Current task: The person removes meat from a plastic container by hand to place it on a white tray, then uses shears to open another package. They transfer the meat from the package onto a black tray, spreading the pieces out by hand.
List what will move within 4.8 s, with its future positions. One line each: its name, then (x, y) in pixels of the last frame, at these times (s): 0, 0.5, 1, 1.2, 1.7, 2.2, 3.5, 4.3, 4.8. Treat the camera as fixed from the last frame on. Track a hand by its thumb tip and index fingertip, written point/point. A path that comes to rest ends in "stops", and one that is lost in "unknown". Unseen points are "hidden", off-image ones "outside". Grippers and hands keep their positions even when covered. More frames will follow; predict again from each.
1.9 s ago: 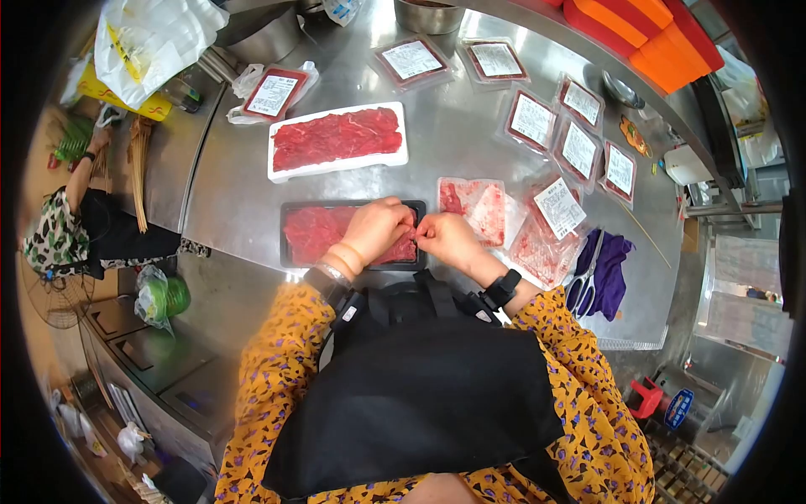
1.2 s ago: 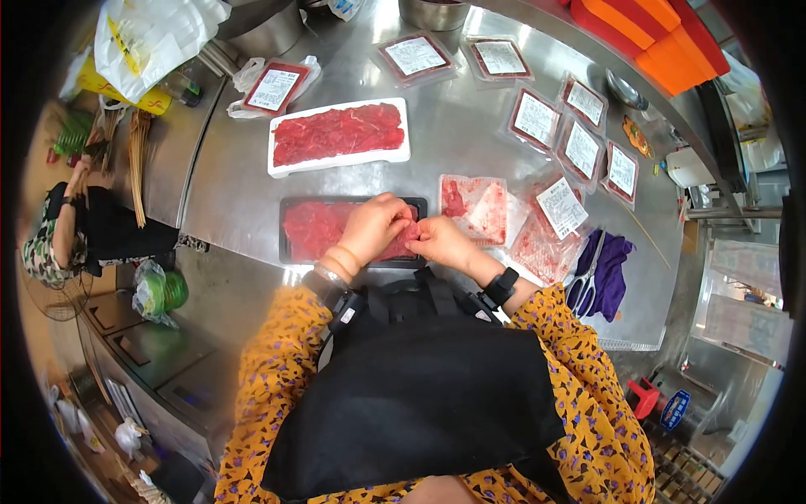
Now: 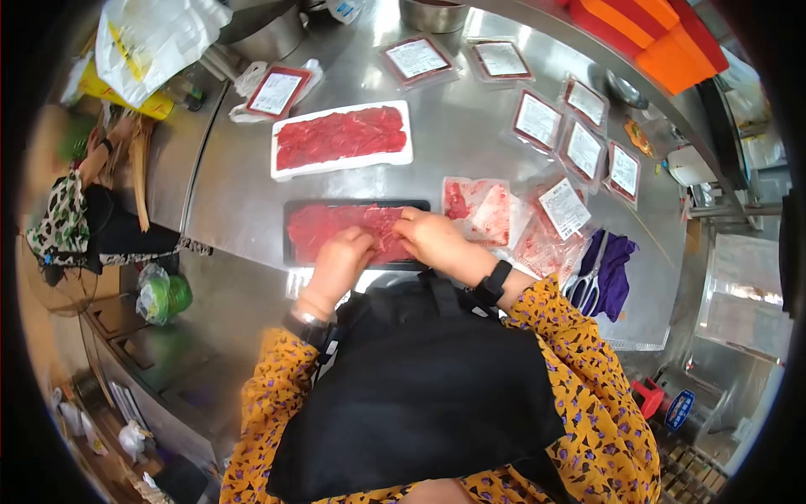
small raw beef piece: (456, 199) (457, 199) (434, 198) (403, 218) (402, 224) (408, 231) (400, 221) (386, 237) (309, 250)
left hand: (372, 253)/(375, 245) (355, 233)/(356, 226) (359, 223)/(358, 205) (402, 226)/(405, 201) (397, 222)/(400, 217) (402, 233)/(406, 219) (389, 225)/(399, 225) (379, 226)/(379, 217) (303, 260)/(309, 232)
right hand: (404, 240)/(400, 233) (464, 209)/(468, 201) (443, 214)/(444, 203) (415, 223)/(412, 211) (409, 225)/(407, 219) (415, 231)/(412, 230) (407, 235)/(402, 224) (403, 238)/(400, 229) (331, 251)/(325, 244)

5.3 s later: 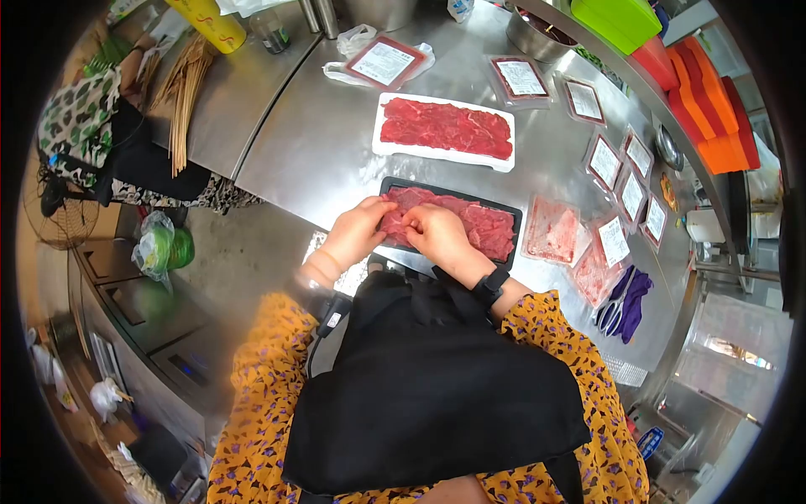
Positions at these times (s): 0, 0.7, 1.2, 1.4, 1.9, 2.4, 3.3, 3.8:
small raw beef piece: (395, 223) (397, 222) (408, 219) (426, 216) (439, 212) (426, 206) (390, 200) (393, 224)
left hand: (382, 235)/(393, 207) (380, 234)/(392, 205) (396, 224)/(416, 193) (411, 215)/(432, 188) (434, 200)/(443, 196) (416, 193)/(423, 188) (367, 205)/(371, 201) (372, 235)/(378, 227)
right hand: (409, 231)/(409, 225) (410, 233)/(410, 229) (420, 234)/(415, 215) (445, 227)/(437, 206) (456, 198)/(452, 182) (434, 213)/(435, 206) (412, 195)/(409, 192) (414, 224)/(410, 221)

